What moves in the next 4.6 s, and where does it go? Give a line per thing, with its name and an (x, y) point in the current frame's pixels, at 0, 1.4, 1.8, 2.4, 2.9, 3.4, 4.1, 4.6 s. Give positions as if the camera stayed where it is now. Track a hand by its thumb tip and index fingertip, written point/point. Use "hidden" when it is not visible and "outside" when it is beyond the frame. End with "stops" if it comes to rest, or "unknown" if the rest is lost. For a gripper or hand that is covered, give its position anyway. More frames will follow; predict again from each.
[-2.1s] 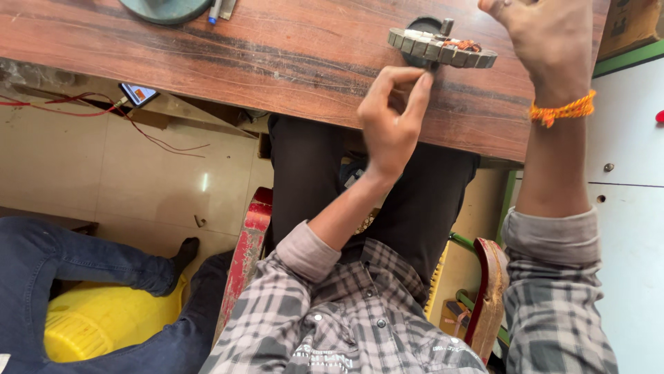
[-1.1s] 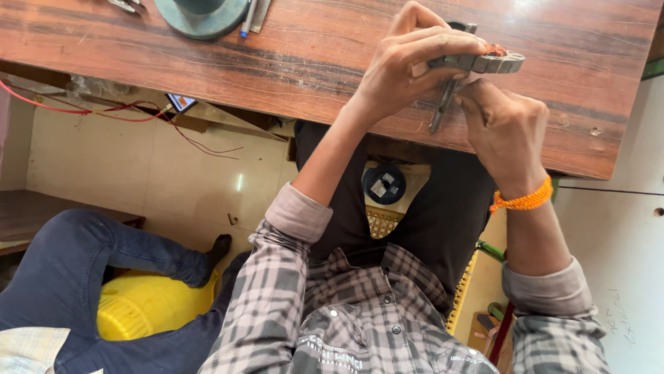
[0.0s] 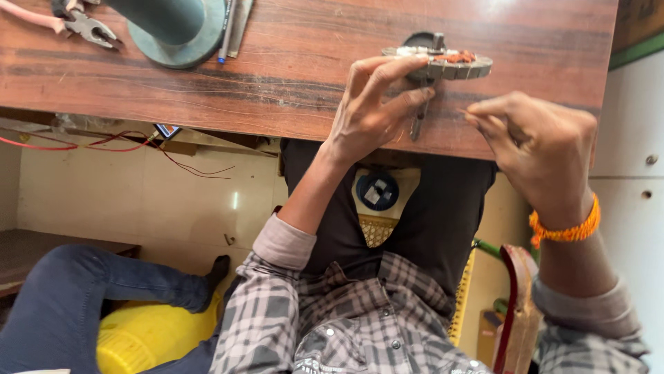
thin copper wire: (456, 109) (472, 81) (438, 99) (444, 126) (452, 82) (461, 36) (462, 78) hidden
left hand: (425, 105)/(429, 96) (443, 84)/(448, 51) (438, 83)/(442, 49) (432, 109)/(433, 87) (422, 88)/(416, 85) (433, 80)/(427, 81) (438, 86)/(444, 55) (419, 100)/(445, 92)
right hand: (474, 113)/(480, 109) (490, 93)/(498, 90) (433, 114)/(436, 109) (458, 139)/(456, 126) (449, 46)/(456, 44) (464, 18)/(469, 14) (478, 89)/(482, 81) (434, 116)/(434, 109)

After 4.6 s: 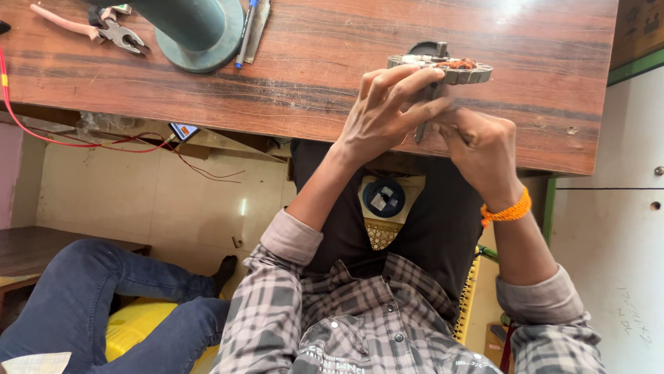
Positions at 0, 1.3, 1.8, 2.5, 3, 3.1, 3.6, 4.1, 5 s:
round slotted metal stator with copper coils: (440, 70) (445, 68) stops
thin copper wire: hidden (477, 47) (466, 89) (441, 121) (459, 112) hidden hidden hidden hidden
left hand: (425, 106)/(449, 98) (448, 87)/(444, 74) (450, 92)/(456, 54) (427, 99)/(456, 93) (439, 102)/(424, 102) (439, 100)/(428, 103) (441, 93)/(431, 91) (460, 91)/(467, 59) (431, 95)/(458, 86)
right hand: (438, 121)/(438, 114) (490, 29)/(496, 27) (477, 98)/(486, 91) (445, 133)/(445, 129) (474, 121)/(478, 111) (469, 97)/(476, 96) (467, 31)/(470, 27) (515, 38)/(522, 33) (448, 118)/(444, 109)

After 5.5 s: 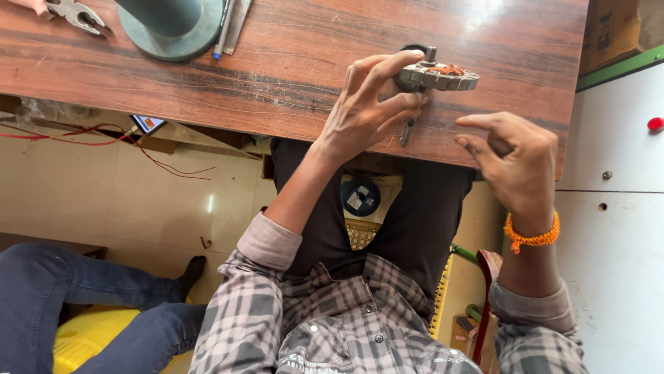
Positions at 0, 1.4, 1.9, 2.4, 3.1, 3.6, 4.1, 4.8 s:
thin copper wire: hidden (467, 79) (436, 95) hidden hidden hidden (475, 79) (444, 116)
left hand: (418, 118)/(418, 105) (433, 96)/(443, 67) (433, 93)/(443, 63) (415, 112)/(426, 98) (420, 106)/(409, 105) (427, 90)/(415, 92) (431, 94)/(438, 67) (437, 90)/(448, 56)
right hand: (461, 134)/(464, 121) (480, 76)/(485, 73) (428, 113)/(430, 109) (425, 137)/(420, 133) (443, 63)/(448, 62) (470, 28)/(470, 26) (492, 79)/(493, 76) (435, 122)/(433, 119)

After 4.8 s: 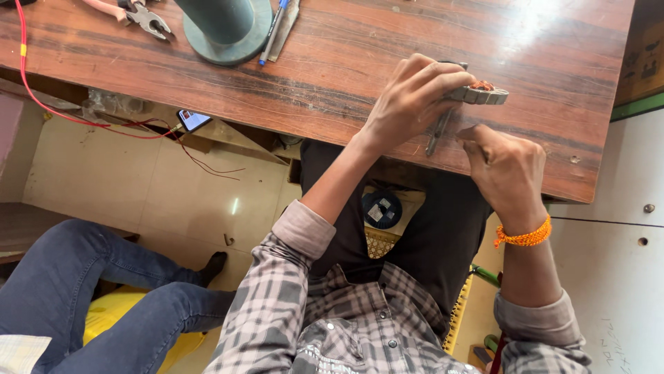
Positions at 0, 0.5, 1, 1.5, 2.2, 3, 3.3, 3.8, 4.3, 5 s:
round slotted metal stator with copper coils: (465, 91) (456, 88) (455, 87) (457, 87) (466, 93) (458, 94) (454, 92) (450, 91) (463, 94) (462, 95)
thin copper wire: (470, 130) (453, 149) hidden hidden (520, 91) (471, 133) (455, 148) hidden hidden (467, 115)
left hand: (465, 106)/(479, 74) (442, 128)/(457, 122) (447, 119)/(439, 113) (445, 104)/(442, 107) (465, 108)/(476, 81) (439, 130)/(456, 119) (445, 130)/(449, 118) (448, 118)/(437, 120) (450, 115)/(444, 112) (457, 113)/(466, 85)
right hand: (461, 138)/(460, 134) (453, 166)/(451, 158) (480, 115)/(489, 113) (480, 51)/(484, 52) (560, 104)/(560, 103) (454, 157)/(448, 149) (473, 161)/(473, 154) (463, 75)/(470, 73) (503, 62)/(507, 66) (480, 123)/(483, 119)

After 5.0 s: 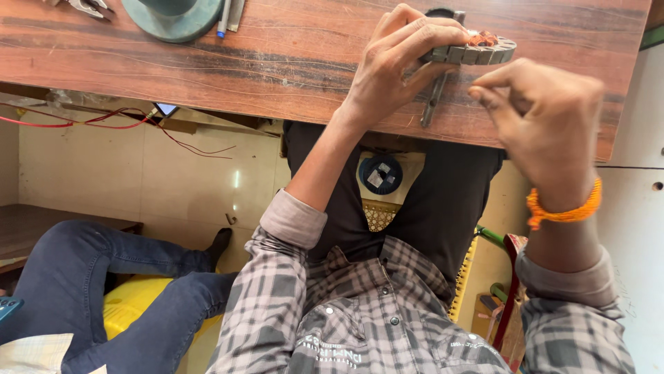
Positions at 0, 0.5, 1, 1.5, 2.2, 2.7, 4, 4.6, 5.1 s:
round slotted metal stator with copper coils: (461, 48) (461, 47) (457, 44) (457, 41) (454, 40) (460, 42) (461, 50) (446, 49) (446, 66)
thin copper wire: (467, 75) (465, 72) (466, 87) (467, 101) (478, 51) (485, 16) hidden (432, 95) (419, 125)
left hand: (456, 69)/(464, 36) (458, 69)/(465, 36) (437, 80)/(465, 70) (438, 85)/(448, 70) (449, 67)/(436, 69) (461, 68)/(453, 63) (454, 72)/(467, 36) (435, 82)/(443, 41) (427, 110)/(442, 56)
right hand: (482, 83)/(485, 78) (486, 83)/(480, 79) (456, 96)/(451, 93) (485, 116)/(487, 113) (471, 10)/(477, 8) outside (449, 109)/(444, 103) (434, 120)/(430, 114) (426, 149)/(424, 139)

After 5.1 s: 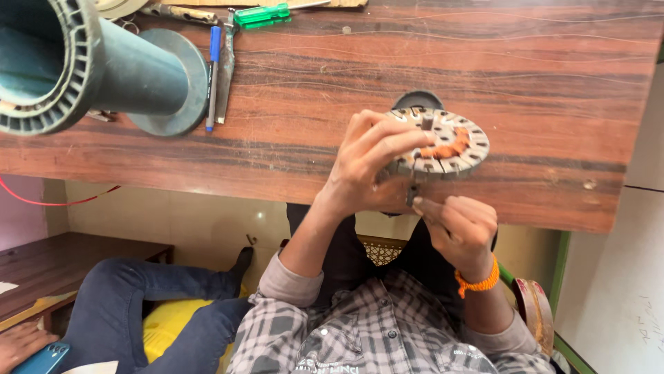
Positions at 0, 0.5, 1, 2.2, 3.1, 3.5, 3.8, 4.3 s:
round slotted metal stator with copper coils: (431, 141) (432, 153) (430, 152) (426, 142) (411, 147) (403, 148) (426, 141) (426, 141)
thin copper wire: (414, 182) hidden hidden hidden hidden hidden hidden (436, 178)
left hand: (416, 178)/(425, 136) (419, 195)/(432, 156) (420, 198)/(428, 157) (420, 159)/(402, 147) (437, 153)/(408, 133) (423, 117)/(412, 109) (397, 200)/(405, 179) (411, 186)/(435, 162)
right hand: (423, 205)/(419, 197) (421, 215)/(416, 208) (420, 214)/(414, 206) (402, 215)/(398, 206) (399, 210)/(397, 204) (398, 210)/(398, 207) (410, 209)/(404, 203) (445, 198)/(442, 192)

